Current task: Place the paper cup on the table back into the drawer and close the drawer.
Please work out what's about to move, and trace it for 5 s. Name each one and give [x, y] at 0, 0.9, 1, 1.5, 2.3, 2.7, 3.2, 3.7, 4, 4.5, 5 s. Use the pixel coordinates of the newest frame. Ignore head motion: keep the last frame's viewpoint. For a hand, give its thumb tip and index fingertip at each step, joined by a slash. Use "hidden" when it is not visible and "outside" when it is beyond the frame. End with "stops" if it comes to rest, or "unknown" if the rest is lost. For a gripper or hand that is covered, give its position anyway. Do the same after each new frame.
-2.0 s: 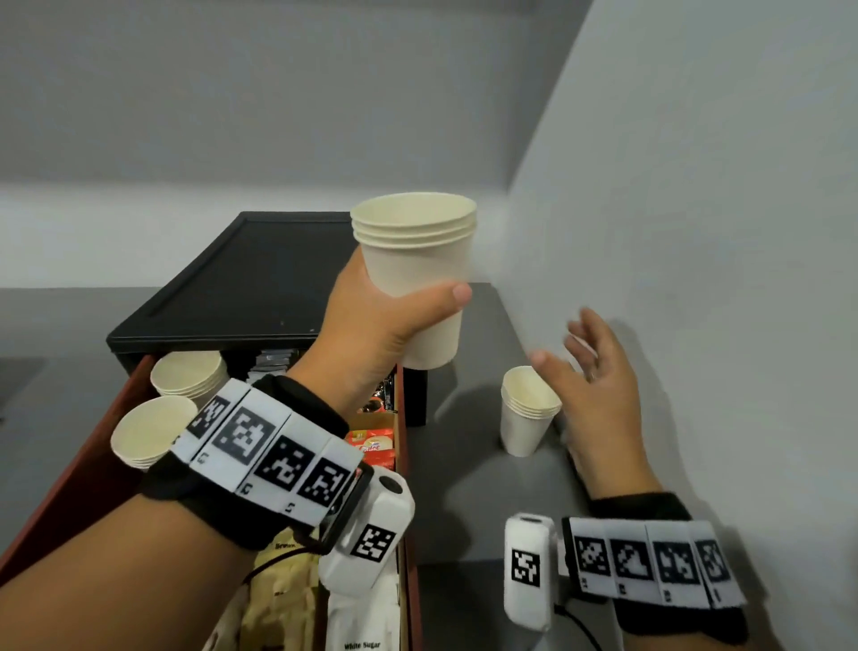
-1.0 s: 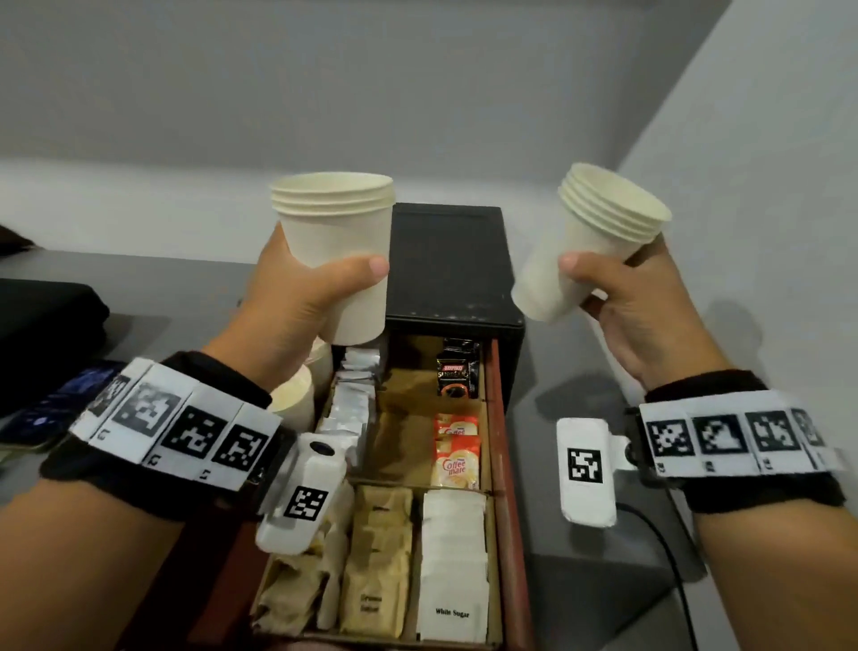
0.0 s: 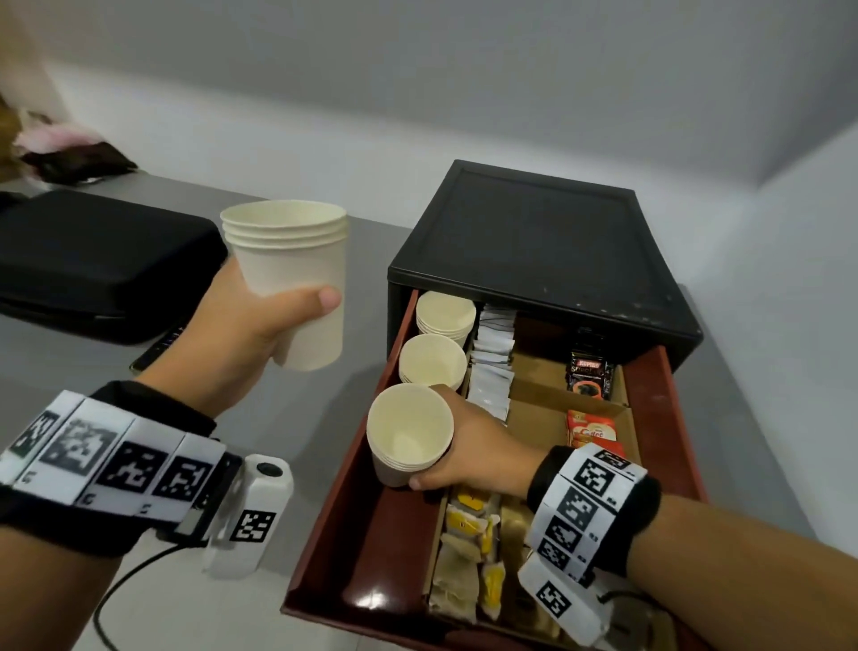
stack of white paper cups: [291, 279] [294, 302] [293, 302] [322, 305] [383, 300] [455, 364] [396, 507] [389, 548] [383, 555] stops
stack of white paper cups: [409, 434] [407, 440] [407, 443] [410, 439] [421, 434] [421, 434] [421, 434] [421, 434] [421, 434] [421, 434] [423, 447]
left hand: [337, 295]/[339, 242] [342, 319]/[348, 262] [348, 323]/[347, 265] [365, 321]/[371, 264] [414, 319]/[424, 264] [458, 394]/[484, 312] [329, 502]/[370, 386] [376, 617]/[359, 439] [387, 632]/[347, 438] [388, 647]/[347, 445] [356, 476]/[362, 428]
right hand: [406, 483]/[406, 393] [398, 484]/[403, 400] [406, 483]/[409, 402] [434, 475]/[427, 414] [519, 449]/[504, 443] [439, 401]/[439, 305] [398, 557]/[371, 448] [397, 594]/[361, 487] [399, 587]/[370, 493] [414, 569]/[396, 517] [441, 484]/[449, 450]

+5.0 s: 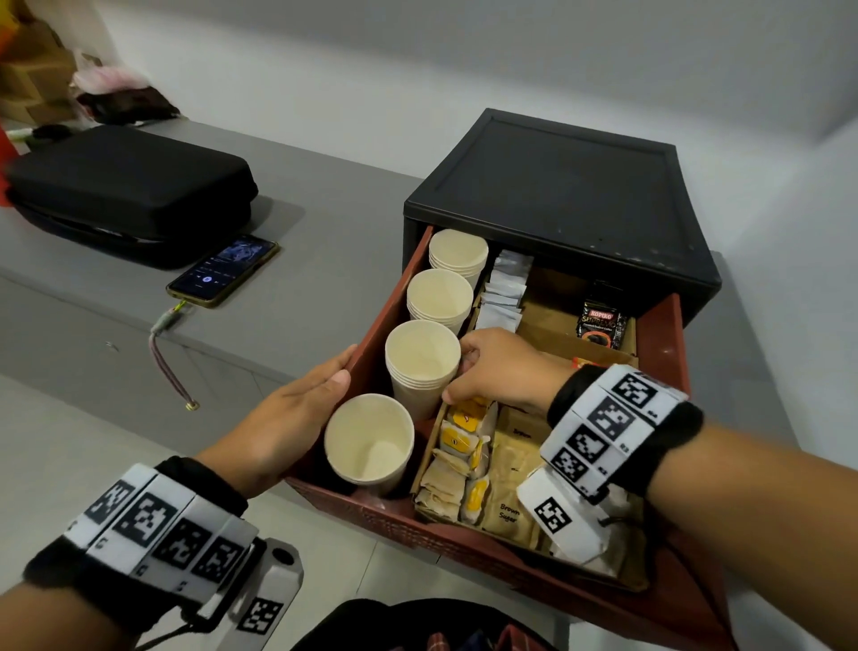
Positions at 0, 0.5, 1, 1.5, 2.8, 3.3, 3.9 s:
red plastic drawer: [507, 423] [507, 423] [507, 423] [507, 423] [496, 438] [510, 383] [522, 331]
left hand: [353, 368]/[366, 341] [353, 372]/[369, 343] [355, 371]/[373, 341] [363, 362]/[393, 344] [390, 526]/[399, 350] [427, 435]/[429, 287] [471, 334]/[465, 214]
right hand: [437, 401]/[449, 375] [423, 404]/[432, 379] [441, 391]/[444, 371] [533, 325]/[534, 303] [527, 574]/[634, 440] [549, 457]/[631, 363] [560, 342]/[625, 263]

